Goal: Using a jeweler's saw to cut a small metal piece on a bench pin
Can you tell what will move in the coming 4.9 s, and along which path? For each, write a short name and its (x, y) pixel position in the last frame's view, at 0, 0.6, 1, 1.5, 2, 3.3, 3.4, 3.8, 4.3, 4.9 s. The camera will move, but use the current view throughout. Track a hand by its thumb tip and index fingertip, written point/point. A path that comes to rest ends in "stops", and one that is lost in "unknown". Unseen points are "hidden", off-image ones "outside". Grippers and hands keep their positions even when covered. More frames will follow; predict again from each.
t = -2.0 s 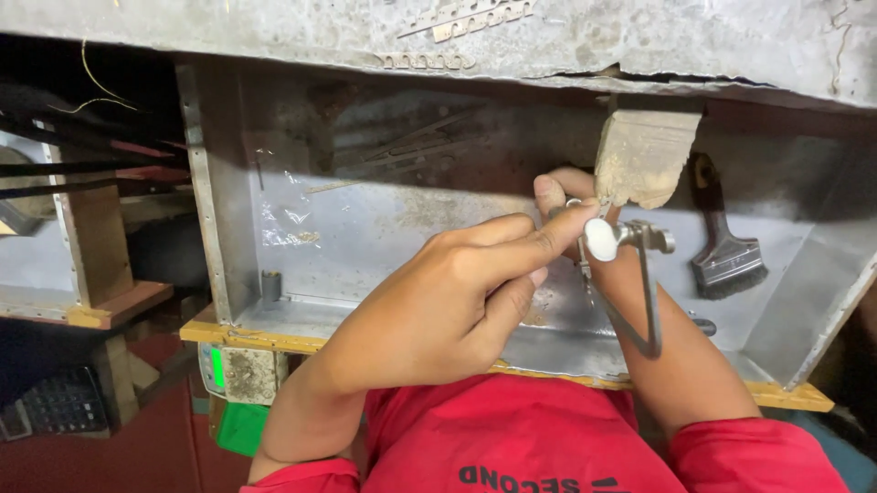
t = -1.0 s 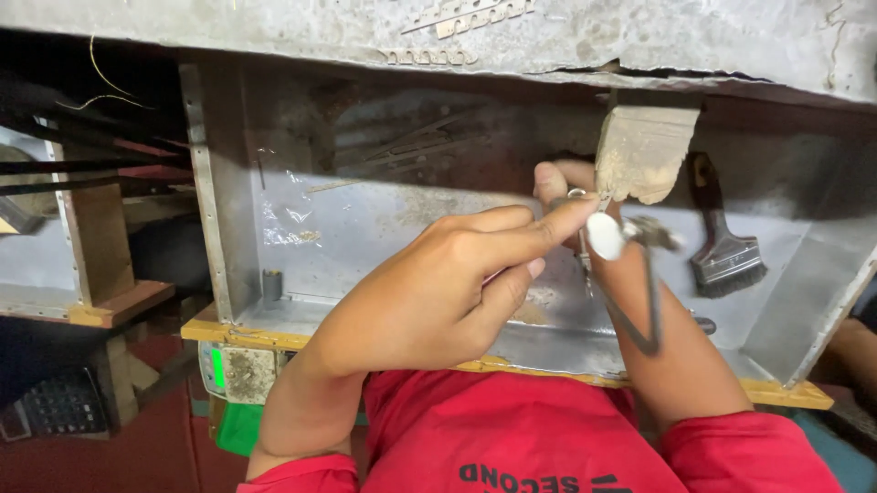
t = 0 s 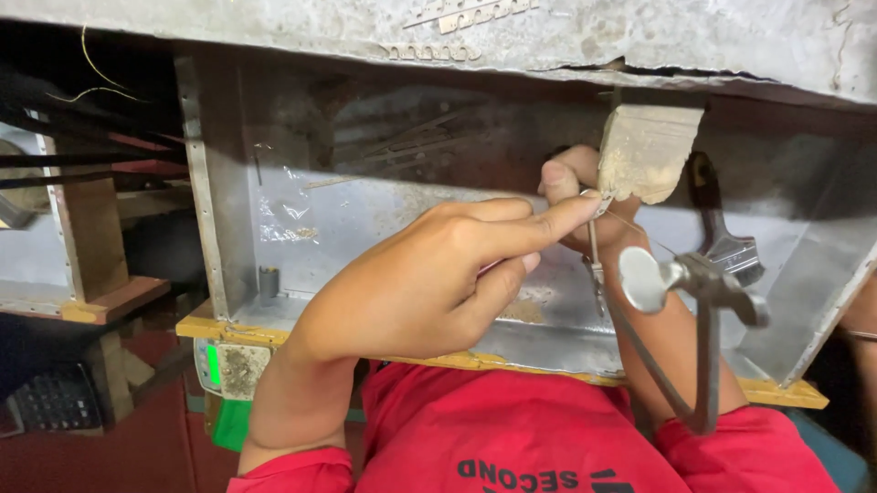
jeweler's saw: (707, 356) (692, 330) (724, 326) (740, 322) (728, 327) (647, 281) (707, 331) (727, 356) (646, 279) (637, 271)
left hand: (522, 256)/(596, 195) (523, 262)/(592, 194) (531, 271)/(591, 200) stops
right hand: (552, 166)/(558, 194) (545, 166)/(574, 208) (539, 164)/(546, 218) (540, 167)/(548, 219) (549, 165)/(570, 218) (548, 169)/(549, 194) (557, 166)/(551, 182) (555, 165)/(563, 175) (551, 167)/(544, 185) (546, 169)/(544, 186)

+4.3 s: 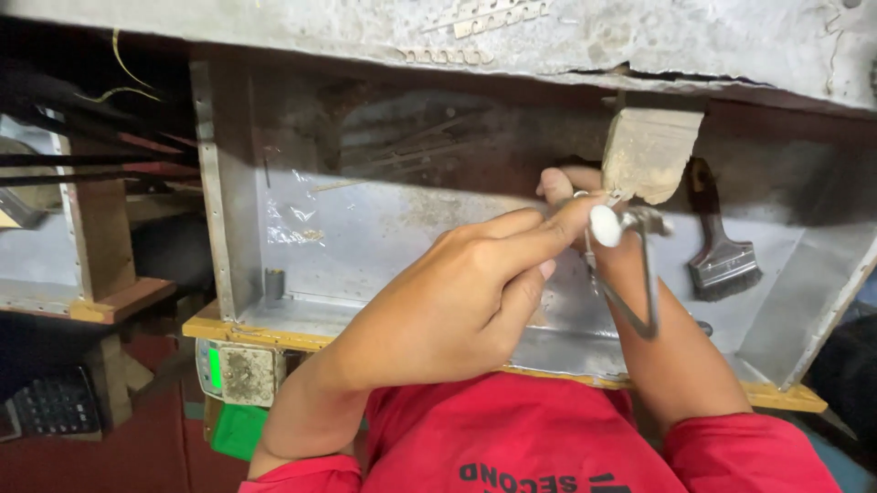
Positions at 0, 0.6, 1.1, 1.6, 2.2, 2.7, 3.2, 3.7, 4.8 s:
jeweler's saw: (648, 281) (639, 274) (678, 288) (738, 296) (680, 286) (763, 337) (657, 279) (721, 324) (678, 288)
left hand: (536, 266)/(606, 200) (539, 264)/(613, 197) (550, 272)/(602, 195) (569, 275)/(605, 207) (570, 282)/(606, 207) (561, 275)/(605, 201) (568, 274)/(606, 205) (562, 275)/(601, 201) (546, 269)/(599, 200)
right hand: (556, 171)/(549, 190) (550, 174)/(547, 191) (561, 163)/(554, 188) (568, 165)/(560, 195) (566, 166)/(555, 199) (614, 188)/(584, 205) (572, 176)/(558, 201) (551, 171)/(592, 210) (557, 166)/(557, 202)

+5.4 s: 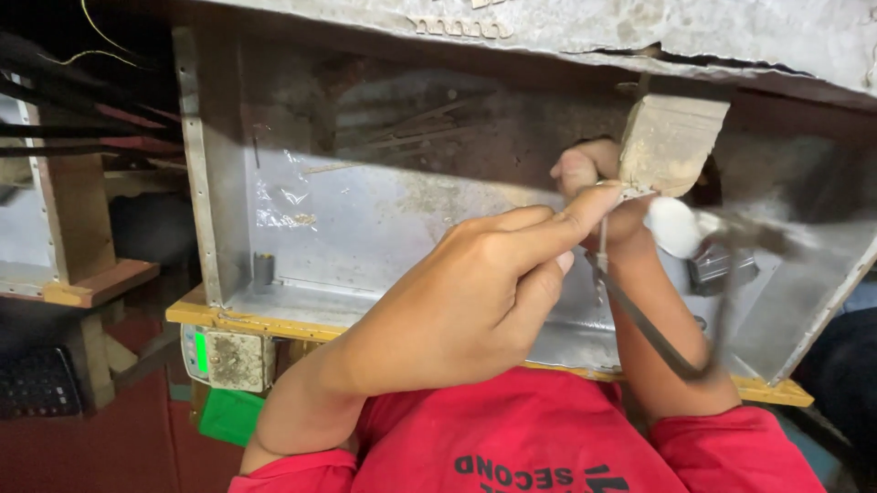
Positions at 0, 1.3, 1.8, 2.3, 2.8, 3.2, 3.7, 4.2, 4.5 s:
jeweler's saw: (724, 304) (706, 307) (699, 282) (715, 280) (689, 275) (664, 264) (752, 317) (654, 265) (652, 263)
right hand: (570, 160)/(565, 183) (563, 163)/(557, 185) (565, 154)/(552, 179) (556, 156)/(583, 204) (561, 155)/(566, 198) (556, 161)/(544, 182) (567, 155)/(554, 177) (557, 167)/(546, 188) (556, 164)/(547, 183)

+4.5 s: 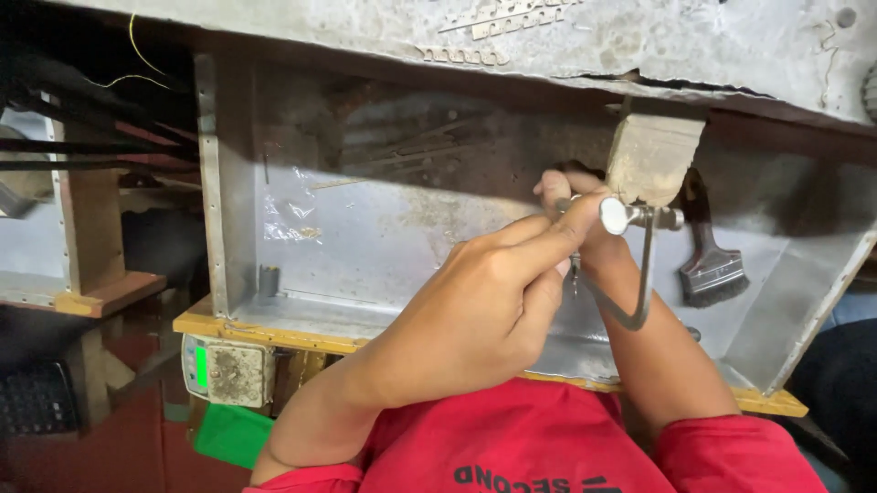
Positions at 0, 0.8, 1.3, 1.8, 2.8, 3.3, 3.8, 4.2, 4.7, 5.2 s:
jeweler's saw: (645, 271) (714, 314) (649, 280) (685, 300) (684, 286) (646, 270) (716, 310) (655, 272) (694, 318) (646, 267)
right hand: (552, 177)/(544, 195) (557, 179)/(560, 203) (545, 183)/(543, 201) (555, 179)/(546, 191) (552, 177)/(550, 197) (546, 178)/(544, 200) (554, 170)/(567, 204) (546, 171)/(543, 198) (552, 172)/(544, 189) (545, 178)/(542, 198)

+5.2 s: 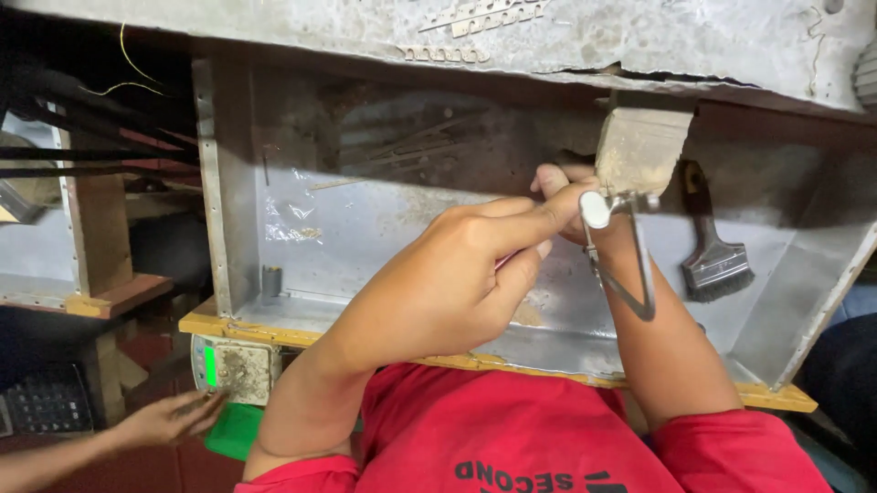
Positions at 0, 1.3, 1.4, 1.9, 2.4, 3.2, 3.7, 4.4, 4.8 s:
jeweler's saw: (643, 260) (722, 302) (671, 270) (686, 291) (661, 280) (641, 269) (719, 291) (672, 296) (710, 310)
left hand: (526, 250)/(600, 190) (537, 255)/(589, 185) (535, 256)/(585, 186) (537, 252)/(592, 188) (529, 253)/(592, 186) (523, 244)/(599, 184) (534, 249)/(593, 183) (546, 259)/(591, 182) (539, 260)/(591, 183)

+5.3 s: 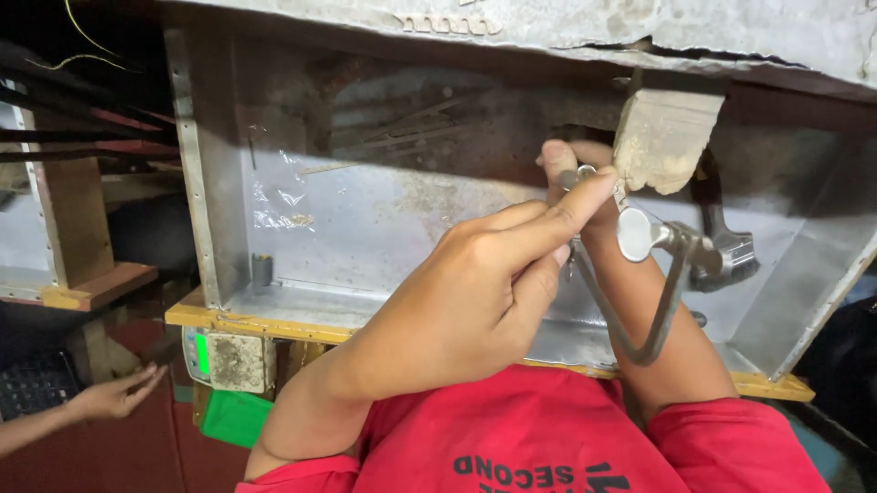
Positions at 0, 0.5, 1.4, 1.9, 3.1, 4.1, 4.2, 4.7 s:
jeweler's saw: (670, 299) (680, 287) (682, 280) (755, 324) (686, 282) (657, 259) (689, 294) (711, 301)
right hand: (552, 149)/(544, 164) (545, 145)/(538, 169) (545, 146)/(534, 175) (549, 145)/(540, 178) (545, 148)/(538, 180) (546, 153)/(538, 181) (549, 152)/(543, 179) (559, 150)/(577, 148)

